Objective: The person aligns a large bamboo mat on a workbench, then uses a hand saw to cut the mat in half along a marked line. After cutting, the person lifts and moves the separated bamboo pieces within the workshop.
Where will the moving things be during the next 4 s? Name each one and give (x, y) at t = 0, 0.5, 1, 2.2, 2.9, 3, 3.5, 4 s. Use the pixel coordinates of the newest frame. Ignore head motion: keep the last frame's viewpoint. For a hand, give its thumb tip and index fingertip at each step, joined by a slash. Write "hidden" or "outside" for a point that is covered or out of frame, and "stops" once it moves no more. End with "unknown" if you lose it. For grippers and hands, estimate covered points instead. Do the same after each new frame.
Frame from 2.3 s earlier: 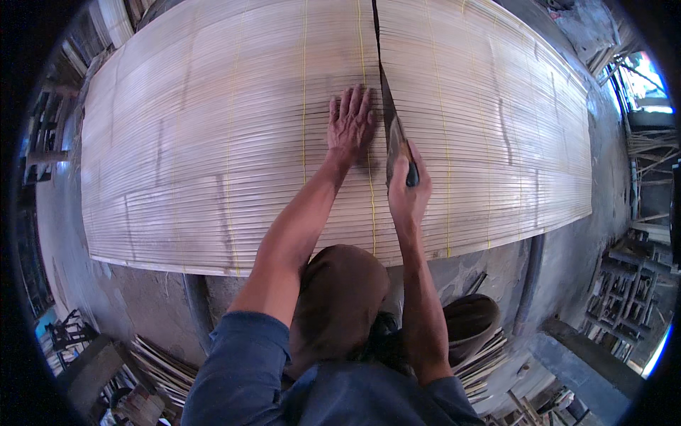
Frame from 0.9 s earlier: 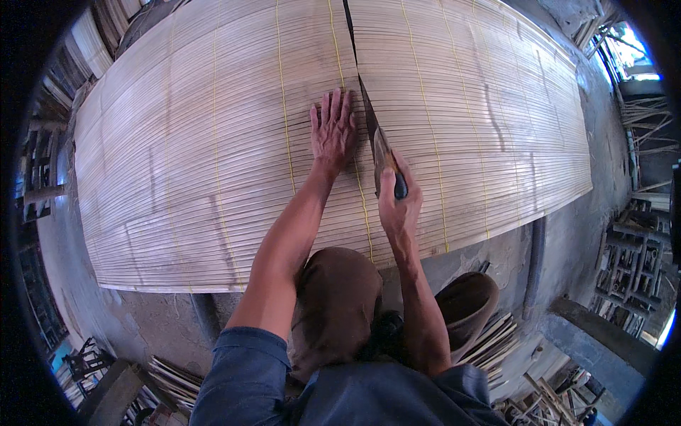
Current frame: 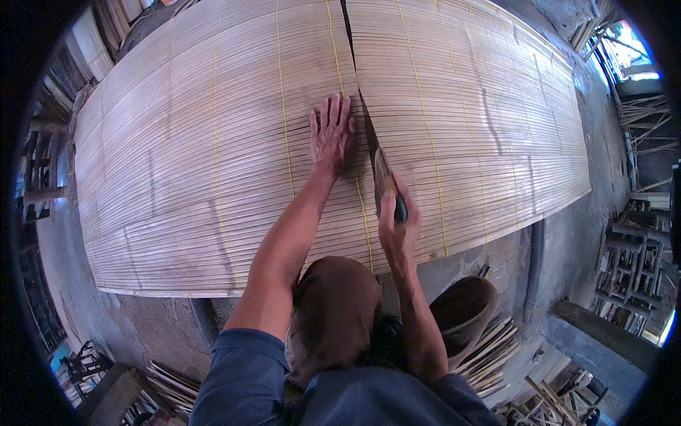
hand saw: (376, 154) (393, 240) (395, 248) (384, 194) (383, 191) (386, 191) (382, 188) (384, 219)
right hand: (389, 201)/(394, 184) (410, 291)/(416, 269) (412, 308)/(416, 285) (391, 239)/(400, 217) (393, 215)/(393, 197) (395, 212)/(395, 194) (394, 217)/(398, 198) (396, 264)/(407, 242)

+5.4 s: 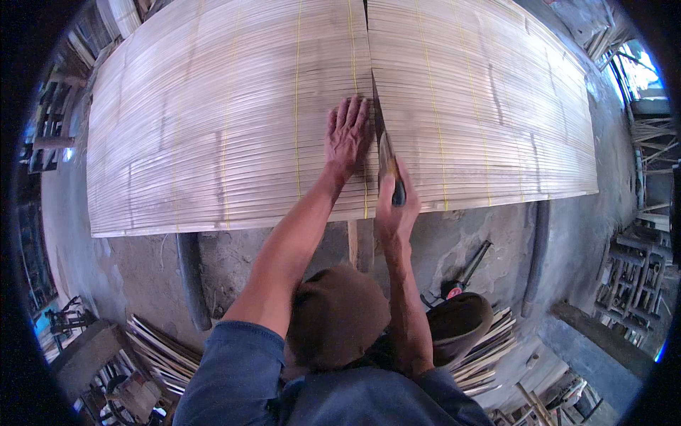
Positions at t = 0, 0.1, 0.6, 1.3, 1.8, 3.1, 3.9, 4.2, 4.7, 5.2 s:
hand saw: (383, 141) (382, 170) (384, 184) (392, 263) (378, 209) (376, 179) (389, 244) (388, 221) (390, 231) (390, 235)
left hand: (369, 125)/(365, 100) (367, 126)/(363, 102) (364, 120)/(359, 97) (362, 119)/(359, 95) (357, 142)/(354, 116) (365, 147)/(364, 119) (367, 159)/(364, 134) stops
right hand: (391, 193)/(396, 178) (394, 227)/(401, 208) (394, 235)/(400, 218) (391, 289)/(401, 266) (375, 250)/(390, 225) (376, 210)/(388, 188) (395, 316)/(407, 292) (395, 281)/(408, 255) (398, 288)/(409, 265) (399, 297)/(410, 274)

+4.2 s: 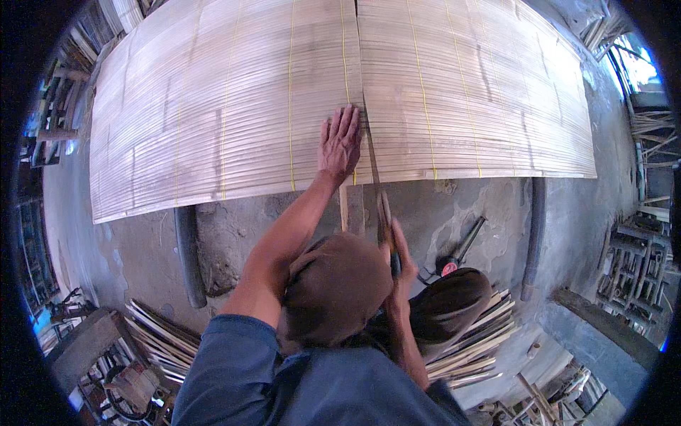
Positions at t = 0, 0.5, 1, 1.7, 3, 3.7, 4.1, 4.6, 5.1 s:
hand saw: (378, 190) (380, 200) (380, 204) (376, 195) (376, 155) (381, 181) (383, 169) (381, 164) (383, 161)
left hand: (358, 137)/(356, 113) (359, 136)/(355, 112) (356, 136)/(357, 110) (350, 136)/(354, 112) (361, 147)/(356, 122) (365, 150)/(360, 125) stops
right hand: (385, 250)/(398, 224) (389, 258)/(400, 235) (390, 268)/(401, 243) (386, 254)/(397, 231) (383, 194)/(392, 176) (389, 234)/(399, 212) (389, 220)/(398, 199) (388, 216)/(396, 195) (389, 209)/(394, 191)

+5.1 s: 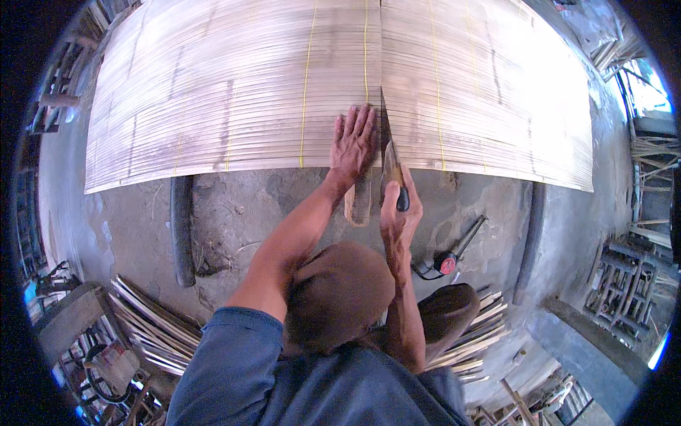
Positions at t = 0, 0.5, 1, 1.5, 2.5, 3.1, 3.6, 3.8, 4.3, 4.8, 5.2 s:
hand saw: (388, 149) (388, 153) (387, 156) (384, 172) (486, 265) stops
bamboo slat mat piece with yellow stitching: (487, 77) (487, 77) (487, 77) (487, 77) (487, 77) (487, 77) (468, 52) (485, 34) (489, 61) (491, 69) (491, 69)
left hand: (371, 137)/(371, 111) (370, 137)/(371, 113) (371, 138)/(370, 112) (368, 134)/(371, 109) (381, 141)/(376, 117) (342, 175)/(349, 151) (310, 208)/(307, 185) (305, 216)/(304, 199) (253, 173)/(268, 166) (248, 149)/(256, 140) (207, 155)/(215, 139)
right hand: (393, 195)/(399, 178) (394, 196)/(401, 180) (393, 209)/(400, 191) (392, 210)/(398, 195) (453, 318)/(454, 314) (434, 236)/(429, 239) (449, 137)/(442, 133) (495, 85)/(488, 83) (449, 160)/(439, 165) (397, 113)/(387, 121) (352, 101)/(358, 107)

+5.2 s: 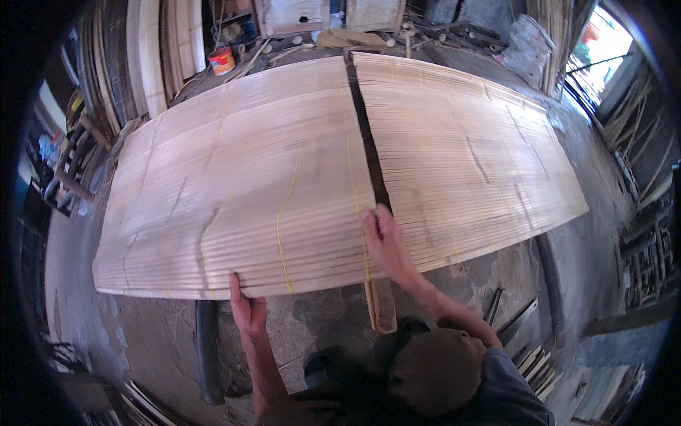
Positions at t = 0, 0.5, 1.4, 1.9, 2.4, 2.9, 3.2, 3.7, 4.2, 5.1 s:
bamboo slat mat piece with yellow stitching: (470, 154) (470, 154) (480, 175) (492, 184) (480, 193) (511, 162) (509, 163) (503, 156) (539, 118) (599, 67)
bamboo slat mat piece with yellow stitching: (243, 186) (241, 126) stops
left hand: (235, 277)/(241, 263) (292, 314)/(312, 320) (384, 302)/(382, 297) (396, 259)/(398, 236) (392, 251)/(393, 229) (339, 176)/(347, 183) (370, 179)/(362, 175) (408, 188)/(404, 166) (446, 233)/(439, 236) (505, 178)/(492, 182)
right hand: (363, 219)/(368, 223) (453, 267)/(444, 276) (476, 268)/(467, 267) (488, 297)/(478, 298) (491, 310)/(484, 310) (492, 189)/(473, 185) (455, 265)/(443, 266) (484, 299)/(479, 276) (469, 328)/(469, 316) (610, 345)/(601, 355)

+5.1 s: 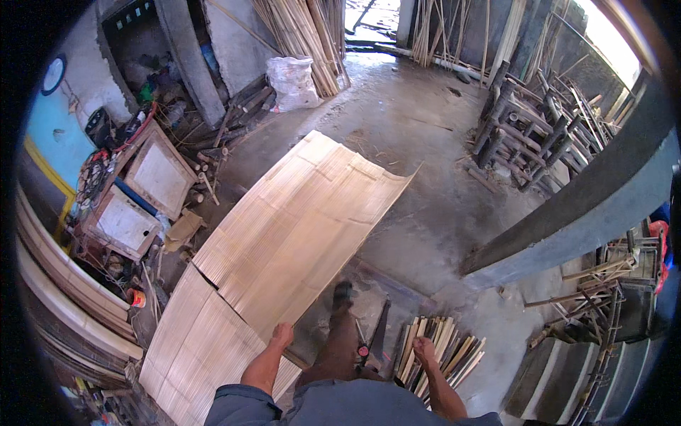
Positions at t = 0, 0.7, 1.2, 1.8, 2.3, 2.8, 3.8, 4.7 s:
bamboo slat mat piece with yellow stitching: (298, 224) (309, 205) (308, 208) (318, 219) (327, 235) (388, 213) (366, 234) (341, 224)
left hand: (293, 329)/(291, 332) (278, 352)/(277, 350) (298, 337)/(284, 338) (346, 290)/(343, 288) (381, 306)/(366, 308) (443, 328)/(425, 338) (348, 270)/(332, 281) (356, 310)/(351, 311)
right hand: (415, 340)/(416, 343) (387, 221)/(382, 216) (387, 212)/(386, 213) (403, 210)/(404, 209) (433, 200)/(431, 202) (496, 169)/(487, 169) (426, 164)/(421, 160) (447, 238)/(447, 241)

